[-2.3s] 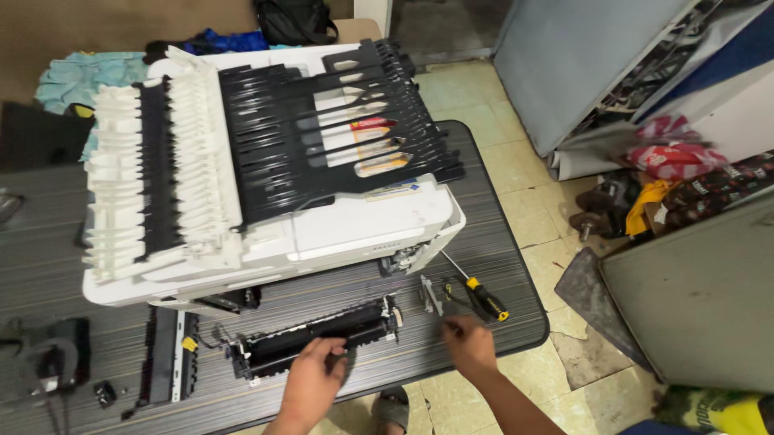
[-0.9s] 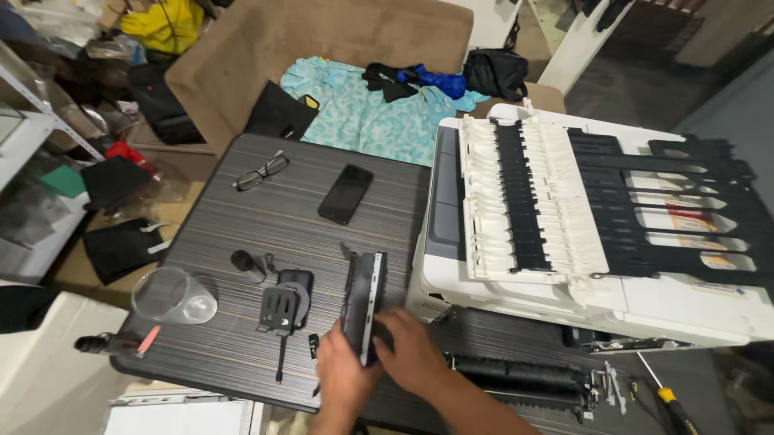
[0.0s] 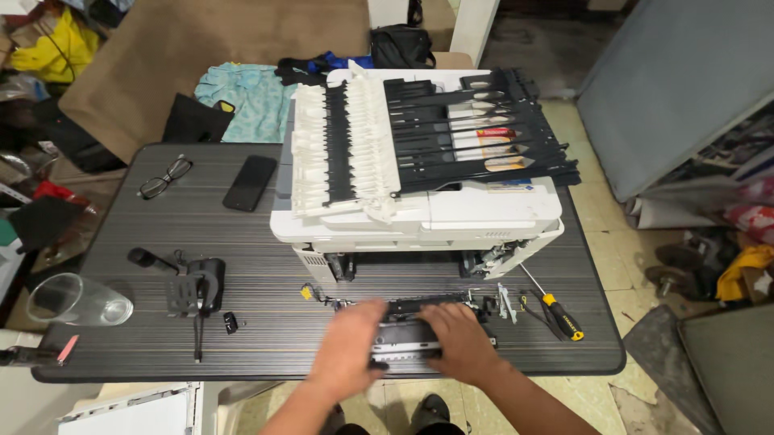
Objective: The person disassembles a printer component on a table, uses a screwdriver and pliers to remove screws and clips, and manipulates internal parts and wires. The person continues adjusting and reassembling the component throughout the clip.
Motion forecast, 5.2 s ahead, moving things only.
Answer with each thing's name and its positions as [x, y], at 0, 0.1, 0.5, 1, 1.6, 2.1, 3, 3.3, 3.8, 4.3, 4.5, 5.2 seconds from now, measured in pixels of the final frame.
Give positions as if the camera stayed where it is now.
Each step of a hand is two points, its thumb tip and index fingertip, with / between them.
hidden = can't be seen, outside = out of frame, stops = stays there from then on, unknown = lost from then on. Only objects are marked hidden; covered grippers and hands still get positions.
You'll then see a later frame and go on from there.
black cover with metal strip: [404, 341] [393, 337] [385, 328] [389, 326] [389, 327] [429, 321] [411, 328] [410, 327] [411, 327] [408, 327] stops
left hand: [382, 372]/[382, 307] [355, 362]/[337, 289] [340, 356]/[327, 295] [344, 348]/[333, 293] [349, 345]/[337, 292] [391, 339]/[381, 280] [471, 324]/[456, 303] [469, 325]/[457, 303] [469, 323]/[459, 306] [468, 324]/[459, 305] [467, 324]/[459, 302] [456, 319]/[457, 304]
right hand: [430, 363]/[422, 318] [429, 357]/[420, 312] [416, 353]/[405, 308] [411, 351]/[402, 305] [413, 349]/[401, 306] [496, 307]/[501, 287] [484, 295]/[481, 290] [486, 293]/[480, 289] [483, 317]/[484, 295] [486, 316]/[490, 312] [480, 309]/[490, 310] [477, 301]/[477, 297]

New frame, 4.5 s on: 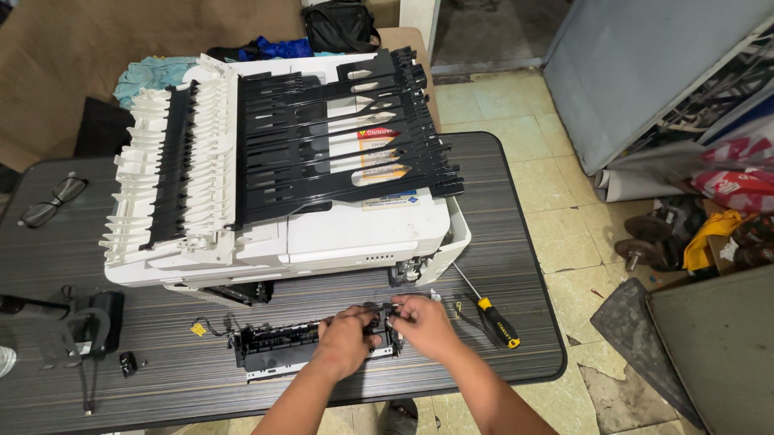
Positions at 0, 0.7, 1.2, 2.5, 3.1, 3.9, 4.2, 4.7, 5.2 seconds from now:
black cover with metal strip: [305, 358] [304, 357] [301, 361] [291, 356] [288, 356] [293, 353] [293, 353] [295, 352] [299, 355]
black printer fuser assembly: [312, 336] [311, 336] [310, 339] [296, 337] [295, 337] [296, 333] [296, 334] stops
left hand: [378, 342]/[373, 316] [370, 336]/[374, 317] [369, 350]/[372, 320] [228, 382]/[221, 330] [230, 388]/[225, 326] [232, 383]/[221, 327] [229, 382]/[221, 331] [232, 380]/[224, 329] [235, 385]/[228, 329]
right hand: [397, 322]/[407, 322] [395, 313]/[395, 307] [398, 311]/[394, 305] [255, 377]/[253, 347] [255, 377]/[246, 350] [256, 376]/[246, 350] [257, 375]/[249, 349] [259, 373]/[247, 349] [262, 379]/[254, 353]

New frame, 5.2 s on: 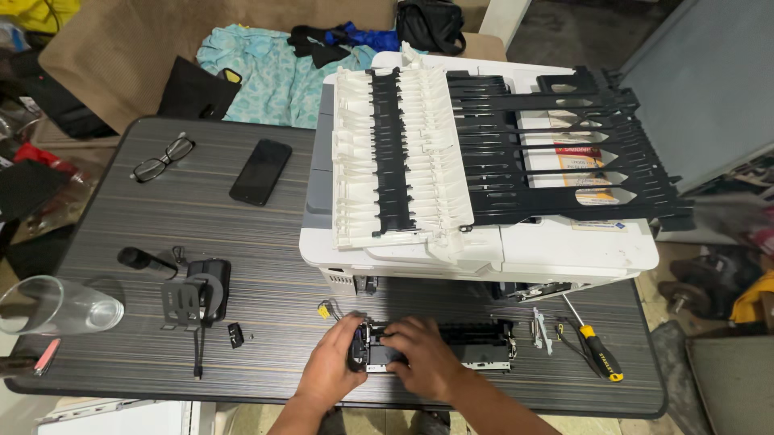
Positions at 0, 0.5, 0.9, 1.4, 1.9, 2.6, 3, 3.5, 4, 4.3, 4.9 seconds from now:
black cover with metal strip: [438, 354] [438, 355] [458, 353] [438, 358] [417, 356] stops
black printer fuser assembly: [438, 334] [439, 335] [452, 336] [448, 339] [421, 335] stops
left hand: [362, 372]/[360, 314] [362, 379]/[359, 308] [452, 368]/[452, 333] [500, 354]/[495, 327] [460, 382]/[449, 378] [456, 376]/[454, 370] [510, 408]/[502, 391] [513, 407]/[501, 387] [507, 402]/[500, 386] [512, 408]/[503, 390] [509, 412]/[499, 394]
right hand: [393, 371]/[385, 344] [396, 377]/[390, 341] [539, 332]/[533, 313] [525, 329]/[526, 319] [507, 381]/[511, 363] [516, 378]/[517, 362] [553, 351]/[554, 342] [550, 348]/[548, 340] [566, 346]/[564, 335] [548, 349]/[547, 341] [556, 345]/[554, 337]

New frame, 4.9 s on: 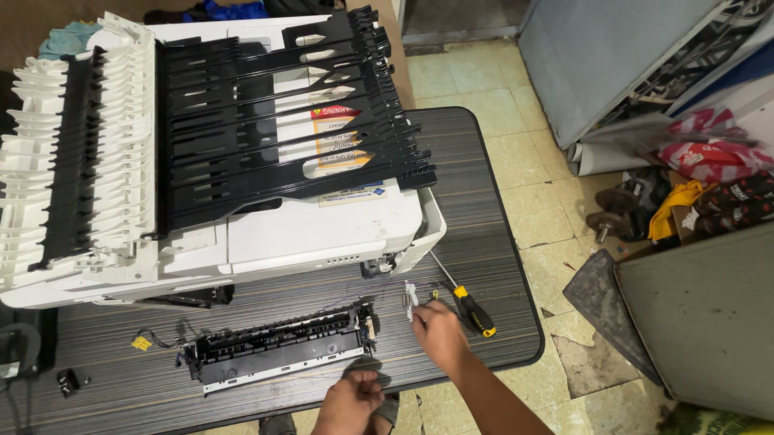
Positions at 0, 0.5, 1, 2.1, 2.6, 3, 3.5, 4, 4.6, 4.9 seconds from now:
yellow and black screwdriver: [463, 296] [463, 296] [463, 296] [465, 296] [497, 336] [422, 392] [403, 434] outside [379, 434] [368, 424]
left hand: [377, 397]/[372, 380] [398, 366]/[395, 348] [402, 368]/[393, 345] [378, 349]/[388, 338] [332, 338]/[341, 329] [327, 316]/[337, 313] [321, 329]/[330, 329] [363, 350]/[369, 354] [367, 343]/[373, 352] [367, 343]/[376, 352]
right hand: [414, 319]/[414, 311] [419, 322]/[415, 316] [425, 324]/[416, 318] [466, 310]/[474, 306] [504, 357]/[501, 348] [430, 424]/[437, 403] outside outside outside outside/[379, 432]

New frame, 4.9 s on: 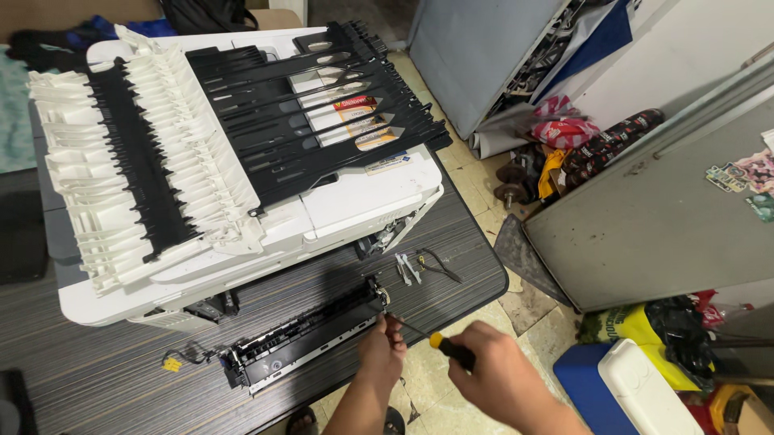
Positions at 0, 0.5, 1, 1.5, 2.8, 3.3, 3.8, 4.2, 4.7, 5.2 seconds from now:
black cover with metal strip: [312, 344] [297, 352] [279, 366] [274, 371] [289, 367] [284, 365] [285, 369] [282, 367] [280, 365] [287, 363]
black printer fuser assembly: [305, 329] [295, 334] [284, 345] [282, 347] [297, 341] stops
yellow and black screwdriver: [439, 342] [419, 318] [444, 315] [437, 320] [445, 314] [443, 304] [449, 315] [443, 314] [436, 314] [440, 307]
left hand: [380, 316]/[391, 320] [390, 312]/[394, 297] [417, 323]/[424, 305] [427, 322]/[430, 309] [431, 331]/[431, 310] [429, 321]/[436, 309] [430, 323]/[430, 306] [428, 326]/[432, 300] [431, 326]/[423, 295] [427, 322]/[429, 297]
right hand: [452, 363]/[449, 343] [435, 327]/[430, 319] [448, 332]/[438, 309] [440, 338]/[436, 312] [437, 325]/[452, 314] [433, 319]/[465, 319] [449, 335]/[434, 308] [433, 327]/[437, 306] [436, 331]/[438, 304] [435, 324]/[446, 308]

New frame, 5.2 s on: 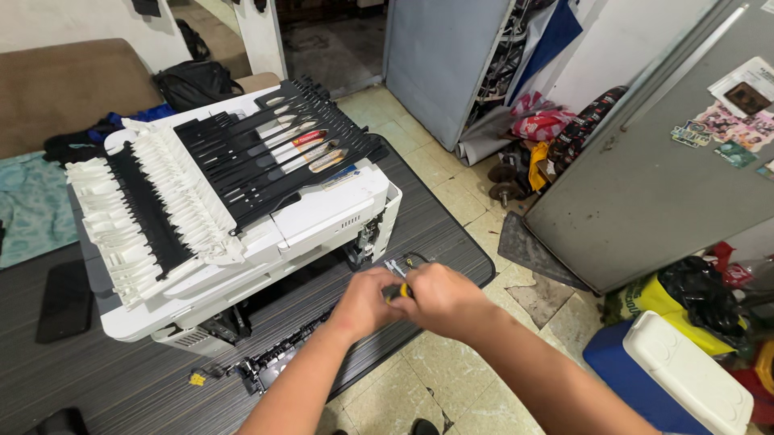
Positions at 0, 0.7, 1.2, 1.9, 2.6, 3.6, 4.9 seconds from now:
black cover with metal strip: [282, 365] [277, 367] [332, 333] [329, 338] [319, 349] stops
black printer fuser assembly: [288, 347] [284, 346] [324, 323] [319, 327] [313, 334] stops
yellow and black screwdriver: [402, 291] [398, 292] [391, 304] [397, 298] [356, 346] [261, 418] outside
left hand: [402, 310]/[401, 289] [394, 309]/[398, 293] [322, 336]/[323, 321] [301, 345]/[306, 330] [247, 373]/[267, 364] [224, 404]/[232, 382] [277, 401]/[281, 400]
right hand: [400, 307]/[409, 292] [386, 298]/[403, 276] [404, 303]/[395, 293] [410, 307]/[406, 284] [389, 343]/[384, 319] [306, 426]/[289, 397] outside

